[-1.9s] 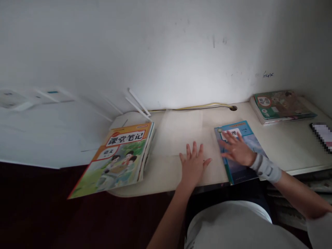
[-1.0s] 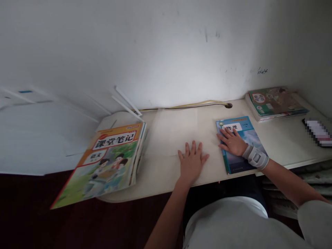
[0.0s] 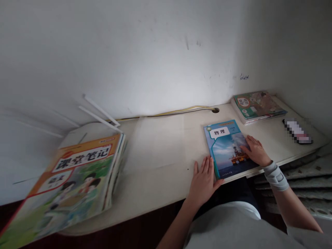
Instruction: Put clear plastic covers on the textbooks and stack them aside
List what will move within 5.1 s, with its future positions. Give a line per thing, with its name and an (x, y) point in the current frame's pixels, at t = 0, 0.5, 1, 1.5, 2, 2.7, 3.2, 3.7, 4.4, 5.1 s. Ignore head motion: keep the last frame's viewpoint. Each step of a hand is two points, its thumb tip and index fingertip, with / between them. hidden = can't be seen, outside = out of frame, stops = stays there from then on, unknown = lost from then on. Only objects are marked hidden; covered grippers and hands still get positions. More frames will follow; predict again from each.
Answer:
blue physics textbook: (229, 147) (223, 149) (220, 154) (217, 155) (202, 158) (210, 155) (212, 154) (201, 158) (215, 153) (200, 159)
clear plastic book cover: (205, 155) (205, 155) (205, 155) (205, 155) (205, 155) (205, 155) (195, 151) (201, 156) (199, 158) (193, 159)
left hand: (223, 180)/(214, 159) (224, 173)/(216, 156) (211, 158)/(210, 159) (196, 168)/(179, 156) (189, 169)/(181, 156) (194, 174)/(188, 162) (188, 172)/(189, 165) (191, 174)/(186, 163) (195, 176)/(186, 162) (191, 176)/(184, 163)
right hand: (242, 147)/(244, 139) (240, 154)/(228, 142) (210, 151)/(208, 134) (195, 156)/(195, 143) (201, 189)/(190, 171) (215, 175)/(204, 169) (210, 178)/(202, 172) (196, 155)/(192, 146) (194, 132)/(189, 128) (197, 159)/(192, 148)

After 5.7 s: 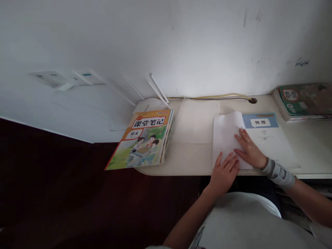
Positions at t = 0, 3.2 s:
blue physics textbook: (251, 140) (265, 136)
clear plastic book cover: (226, 142) (268, 134)
left hand: (237, 170)/(240, 162) (266, 113)/(265, 104)
right hand: (236, 149)/(234, 135) (282, 114)/(271, 110)

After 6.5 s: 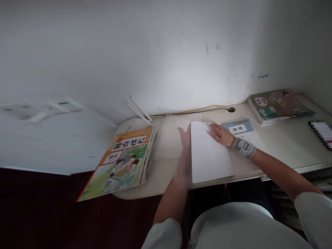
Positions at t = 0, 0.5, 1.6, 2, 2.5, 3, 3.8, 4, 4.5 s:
blue physics textbook: (228, 149) (228, 151) (239, 146) (244, 142) (247, 148) (234, 150) (230, 151) stops
clear plastic book cover: (210, 150) (210, 153) (245, 144) (250, 142) (248, 148) (234, 149) (229, 146) (230, 146) (230, 149)
right hand: (210, 133)/(209, 126) (209, 127)/(210, 124) (264, 116)/(248, 120) (265, 134)/(262, 120) (268, 144)/(267, 132) (256, 134)/(257, 137) (245, 126)/(246, 124) stops

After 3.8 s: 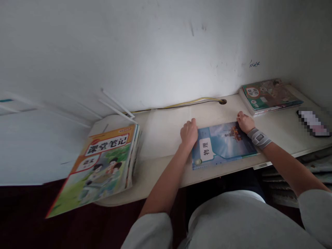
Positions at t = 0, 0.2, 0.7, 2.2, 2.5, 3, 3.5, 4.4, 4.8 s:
clear plastic book cover: (222, 140) (222, 139) (223, 143) (224, 145) (225, 145) (224, 144) (223, 145) (224, 146) (224, 148)
left hand: (197, 126)/(195, 120) (223, 147)/(219, 131) (233, 162)/(226, 143) (217, 151)/(210, 138) (196, 136)/(191, 136) (192, 130)/(186, 123) (195, 132)/(195, 130) (209, 128)/(205, 131) (210, 130)/(206, 133)
right hand: (238, 118)/(238, 116) (238, 118)/(237, 115) (240, 119)/(238, 117) (234, 140)/(234, 127) (240, 127)/(242, 123) (242, 119)/(240, 113) (244, 123)/(242, 123) (232, 123)/(234, 125) (229, 125)/(230, 124)

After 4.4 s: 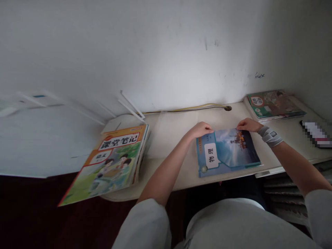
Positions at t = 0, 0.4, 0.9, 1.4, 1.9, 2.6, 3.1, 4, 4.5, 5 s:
blue physics textbook: (227, 151) (228, 153) (229, 154) (231, 172) (232, 132) (228, 152) (270, 170) (252, 133) (274, 104) (268, 102)
clear plastic book cover: (227, 151) (228, 153) (229, 153) (231, 173) (233, 133) (229, 152) (275, 169) (253, 132) (275, 104) (268, 102)
left hand: (214, 132)/(210, 135) (215, 134)/(211, 136) (233, 163)/(234, 168) (230, 191)/(231, 184) (213, 133)/(215, 131) (202, 135)/(216, 135) (228, 137)/(229, 115) (224, 120)/(221, 112) (256, 101)/(253, 98) (251, 104)/(248, 100)
right hand: (236, 129)/(238, 131) (233, 131)/(234, 130) (225, 132)/(226, 134) (231, 145)/(234, 147) (256, 122)/(255, 130) (241, 137)/(239, 145) (257, 139)/(263, 146) (279, 132)/(278, 120) (284, 95)/(283, 98) (276, 95)/(276, 97)

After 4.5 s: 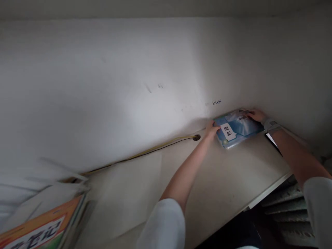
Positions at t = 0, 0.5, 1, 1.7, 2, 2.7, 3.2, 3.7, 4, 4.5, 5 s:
clear plastic book cover: (124, 194) (124, 194) (124, 194) (130, 196) (126, 198) (189, 193) (196, 191) stops
orange and green Chinese workbook: (44, 232) (44, 232) (44, 232) (44, 232) (44, 232) (44, 232) (44, 232) (44, 232) (44, 232) outside hidden
left hand: (222, 125)/(220, 122) (221, 127)/(217, 123) (209, 146)/(207, 137) (151, 212)/(148, 204) outside/(92, 223) (193, 202)/(188, 181) unknown
right hand: (246, 113)/(246, 116) (241, 113)/(242, 114) (232, 122)/(231, 116) (195, 205)/(191, 192) outside/(150, 224) (196, 194)/(197, 174) (208, 197)/(207, 178) (211, 196)/(210, 178) (213, 196)/(211, 178) (214, 197)/(212, 179) (205, 217)/(198, 199)

